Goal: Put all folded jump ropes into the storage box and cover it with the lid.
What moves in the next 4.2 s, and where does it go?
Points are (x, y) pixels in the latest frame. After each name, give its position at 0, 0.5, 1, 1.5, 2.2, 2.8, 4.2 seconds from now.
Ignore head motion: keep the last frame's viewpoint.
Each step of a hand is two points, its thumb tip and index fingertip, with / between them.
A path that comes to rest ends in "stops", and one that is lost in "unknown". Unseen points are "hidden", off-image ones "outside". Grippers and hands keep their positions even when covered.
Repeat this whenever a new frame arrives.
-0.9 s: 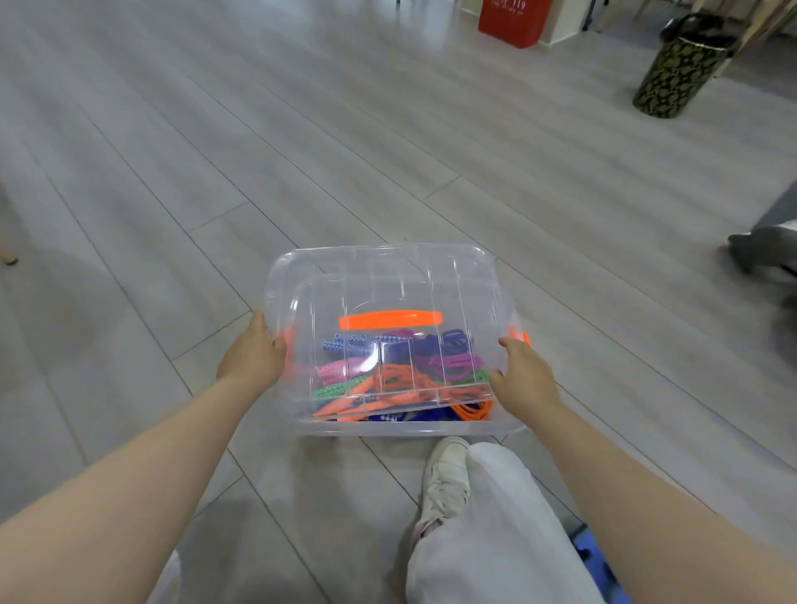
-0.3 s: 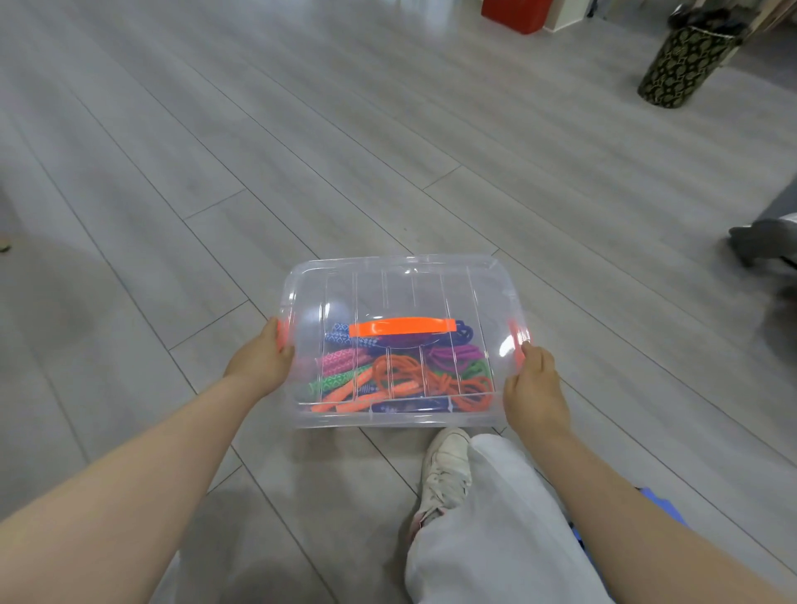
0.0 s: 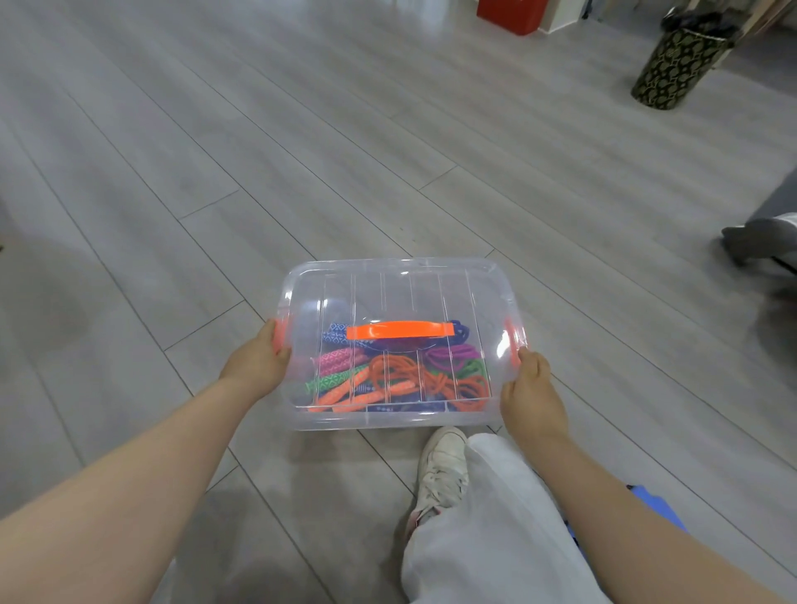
clear plastic lid with orange handle: (398, 336) (400, 338) (399, 339) (399, 339) (398, 339) (399, 338) (337, 255)
clear storage box with orange latches: (400, 355) (400, 356) (399, 356) (399, 356) (399, 356) (400, 354) (338, 278)
left hand: (285, 345)/(280, 324) (289, 344)/(281, 317) (298, 342)/(294, 358) (295, 337)/(284, 349) (291, 340)/(269, 339) (289, 337)/(282, 329) (299, 317)/(302, 278)
right hand: (519, 389)/(523, 355) (535, 357)/(536, 351) (512, 344)/(526, 349) (515, 343)/(520, 351) (434, 360)/(433, 336) (422, 359)/(421, 330) (372, 315)/(374, 276)

